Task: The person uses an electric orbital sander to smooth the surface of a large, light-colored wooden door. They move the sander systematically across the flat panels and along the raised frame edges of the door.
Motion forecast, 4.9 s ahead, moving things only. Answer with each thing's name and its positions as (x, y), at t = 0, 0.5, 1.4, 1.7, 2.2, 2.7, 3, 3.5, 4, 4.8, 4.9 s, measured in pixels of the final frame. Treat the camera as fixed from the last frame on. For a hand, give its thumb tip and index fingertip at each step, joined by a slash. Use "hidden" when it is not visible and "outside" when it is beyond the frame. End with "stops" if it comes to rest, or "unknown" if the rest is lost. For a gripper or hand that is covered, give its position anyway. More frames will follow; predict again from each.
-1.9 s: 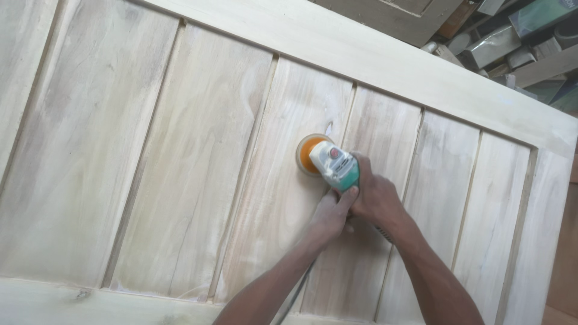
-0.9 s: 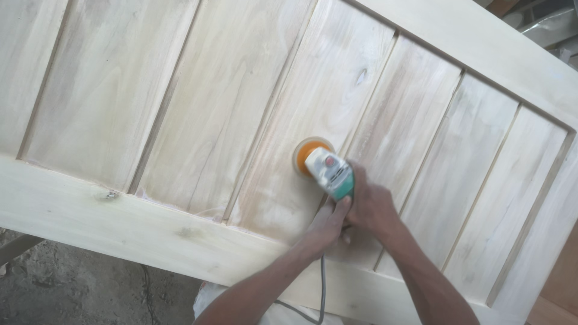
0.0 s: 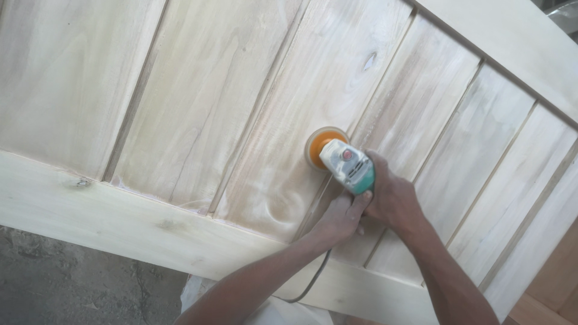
teal and white electric sander with orange disc: (347, 165) (371, 94) (335, 191) (318, 230) (294, 240) (297, 210) (334, 158) (291, 242) (318, 200) (329, 191) (313, 216)
left hand: (370, 189)/(365, 190) (380, 139)/(384, 144) (346, 304)/(352, 269) (330, 324)/(338, 281) (296, 322)/(304, 287) (288, 294)/(288, 257) (284, 280)/(292, 257) (292, 312)/(299, 296) (312, 294)/(309, 268) (351, 217)/(348, 198) (341, 240)/(337, 217)
right hand: (354, 194)/(370, 151) (373, 130)/(397, 82) (337, 223)/(358, 181) (328, 253)/(339, 218) (299, 270)/(314, 231) (304, 241)/(318, 197) (334, 193)/(356, 149) (305, 268)/(308, 224) (325, 232)/(339, 187) (330, 218)/(349, 177) (325, 241)/(333, 199)

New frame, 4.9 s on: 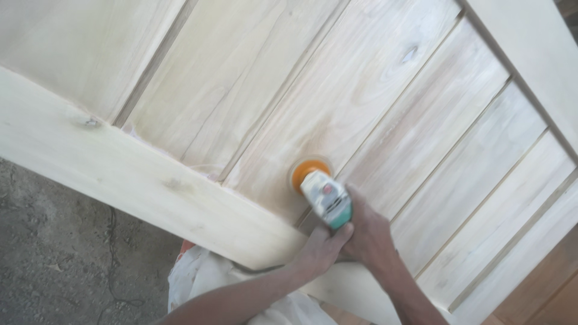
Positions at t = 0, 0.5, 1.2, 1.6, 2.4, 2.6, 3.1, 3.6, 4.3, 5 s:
teal and white electric sander with orange disc: (326, 198) (387, 103) (358, 106) (293, 186) (273, 197) (260, 185) (245, 180) (277, 174) (386, 51) (365, 133)
left hand: (352, 225)/(347, 203) (412, 131)/(395, 132) (377, 133)/(362, 128) (313, 215)/(307, 189) (293, 226)/(291, 202) (283, 213)/(281, 188) (267, 208)/(269, 185) (296, 204)/(296, 182) (382, 128)/(362, 102) (212, 153)/(179, 111)
right hand: (334, 224)/(350, 184) (379, 132)/(415, 95) (346, 135)/(382, 98) (303, 215)/(319, 172) (283, 226)/(297, 183) (270, 217)/(282, 171) (253, 214)/(269, 165) (284, 204)/(304, 161) (375, 95)/(415, 46) (353, 166)/(389, 133)

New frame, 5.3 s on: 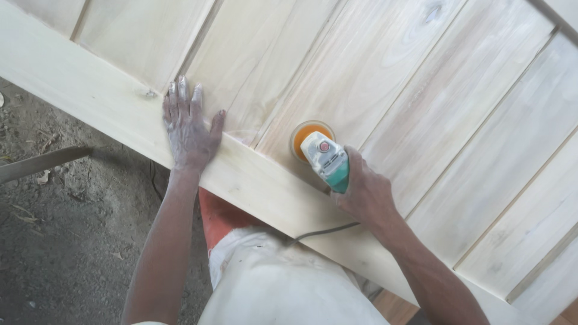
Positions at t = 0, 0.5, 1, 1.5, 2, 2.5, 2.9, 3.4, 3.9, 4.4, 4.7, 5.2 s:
teal and white electric sander with orange disc: (325, 159) (330, 135) (328, 184) (376, 116) (387, 97) (315, 158) (271, 147) (215, 110) (173, 81) (210, 83) (236, 20) (220, 93)
left hand: (222, 115)/(197, 85) (221, 116)/(197, 89) (219, 118)/(195, 91) (219, 115)/(197, 88) (218, 117)/(194, 91) (261, 176)/(247, 167) (278, 176)/(288, 180) (226, 137)/(242, 135) (193, 105)/(211, 111) (225, 109)/(238, 110) (247, 48)/(258, 70) (227, 122)/(241, 115)
right hand: (335, 195)/(350, 149) (336, 172)/(354, 130) (337, 217)/(350, 173) (372, 150)/(402, 112) (376, 131)/(412, 96) (314, 188)/(337, 146) (268, 185)/(294, 139) (215, 144)/(235, 95) (179, 114)/(188, 59) (216, 116)/(228, 67) (227, 62)/(255, 12) (215, 118)/(241, 75)

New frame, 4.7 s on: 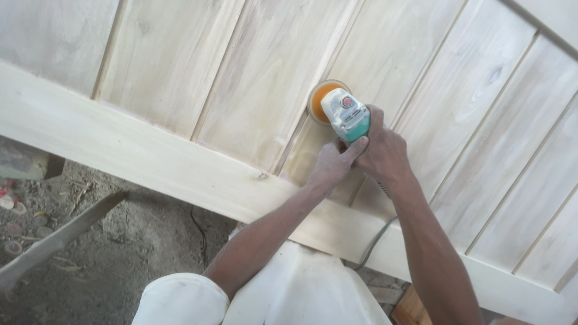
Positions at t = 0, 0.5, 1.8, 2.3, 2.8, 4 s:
teal and white electric sander with orange disc: (345, 115) (330, 172) outside outside outside (397, 118)
left hand: (364, 142)/(355, 146) (346, 200)/(344, 184) (470, 6)/(439, 44) outside/(411, 21) outside/(417, 9) (425, 141)/(413, 135)
right hand: (343, 152)/(368, 112) (335, 198)/(354, 160) (436, 20)/outside outside (408, 1)/outside (410, 145)/(425, 106)

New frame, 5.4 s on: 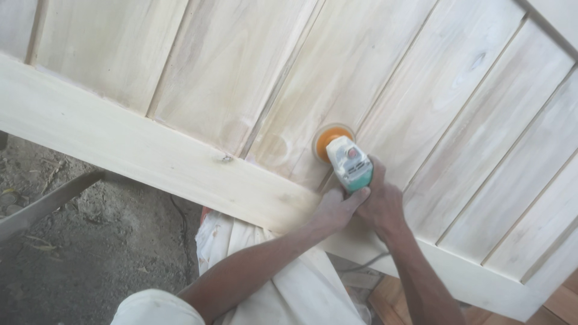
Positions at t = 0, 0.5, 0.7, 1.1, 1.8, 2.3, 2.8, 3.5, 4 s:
teal and white electric sander with orange disc: (349, 162) (334, 187) (332, 190) (313, 184) (299, 167) (300, 154) (322, 152) (271, 161) (309, 177)
left hand: (367, 193)/(357, 181) (348, 219)/(337, 221) (345, 221)/(335, 219) (327, 213)/(320, 203) (319, 194)/(318, 184) (316, 181)/(313, 173) (334, 181)/(331, 179) (289, 187)/(290, 180) (323, 206)/(323, 196)
right hand: (347, 188)/(373, 155) (332, 212)/(357, 183) (327, 214)/(354, 187) (311, 210)/(336, 179) (303, 198)/(323, 157) (298, 188)/(322, 147) (314, 180)/(343, 148) (277, 188)/(296, 152) (309, 203)/(332, 170)

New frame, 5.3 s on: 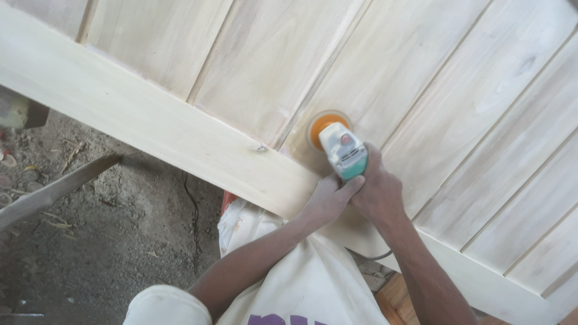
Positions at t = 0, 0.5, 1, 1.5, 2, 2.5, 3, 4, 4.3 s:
teal and white electric sander with orange disc: (344, 150) (312, 154) (357, 182) (380, 163) (358, 165) (415, 91) (486, 5) (380, 122) (336, 164)
left hand: (361, 179)/(355, 171) (331, 181)/(328, 172) (373, 214)/(368, 211) (394, 196)/(384, 192) (378, 194)/(376, 179) (441, 115)/(423, 113) (515, 25)/(480, 55) (397, 152)/(384, 141) (353, 195)/(351, 188)
right hand: (341, 180)/(368, 143) (320, 183)/(339, 145) (360, 210)/(381, 175) (372, 193)/(406, 162) (365, 197)/(386, 157) (412, 121)/(444, 84) (471, 37)/(518, 2) (373, 154)/(407, 117) (346, 195)/(364, 156)

